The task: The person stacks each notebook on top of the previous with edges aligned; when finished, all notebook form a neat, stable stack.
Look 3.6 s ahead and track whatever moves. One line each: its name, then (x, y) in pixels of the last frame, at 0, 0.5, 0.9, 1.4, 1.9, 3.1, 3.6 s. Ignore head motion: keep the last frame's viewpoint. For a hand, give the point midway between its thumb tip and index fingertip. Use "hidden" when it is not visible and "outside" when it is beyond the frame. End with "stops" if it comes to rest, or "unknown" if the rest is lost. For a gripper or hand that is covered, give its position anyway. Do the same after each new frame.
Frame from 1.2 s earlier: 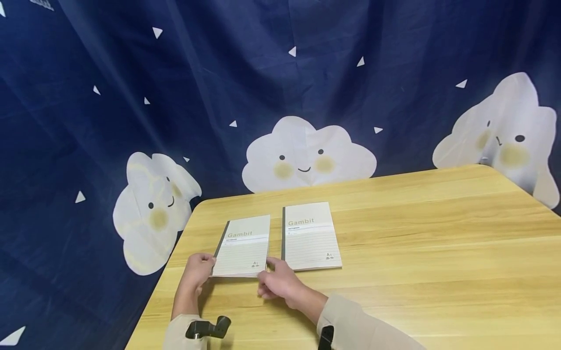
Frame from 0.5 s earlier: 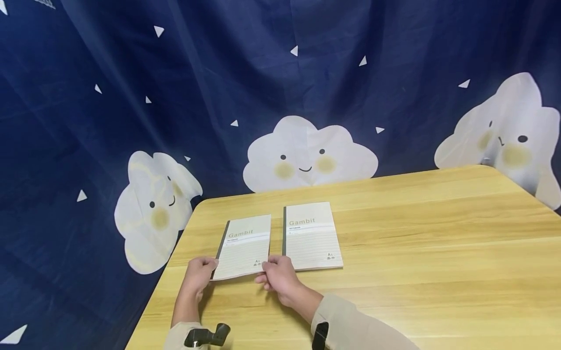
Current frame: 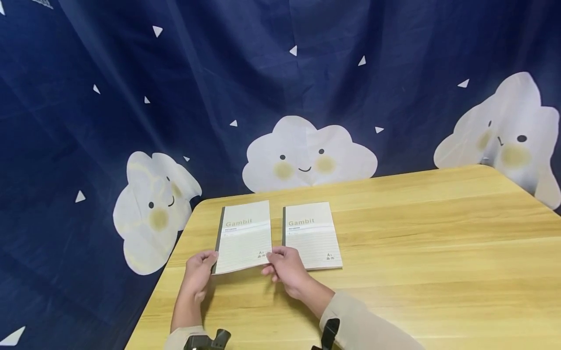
white Gambit notebook with dark spine: (244, 236) (273, 225) (298, 225) (307, 234) (310, 235) stops
left hand: (215, 255) (246, 243) (271, 244) (281, 251) (283, 252) (283, 259) (282, 259)
right hand: (265, 255) (296, 243) (321, 246) (332, 253) (336, 257) (342, 259) (342, 258)

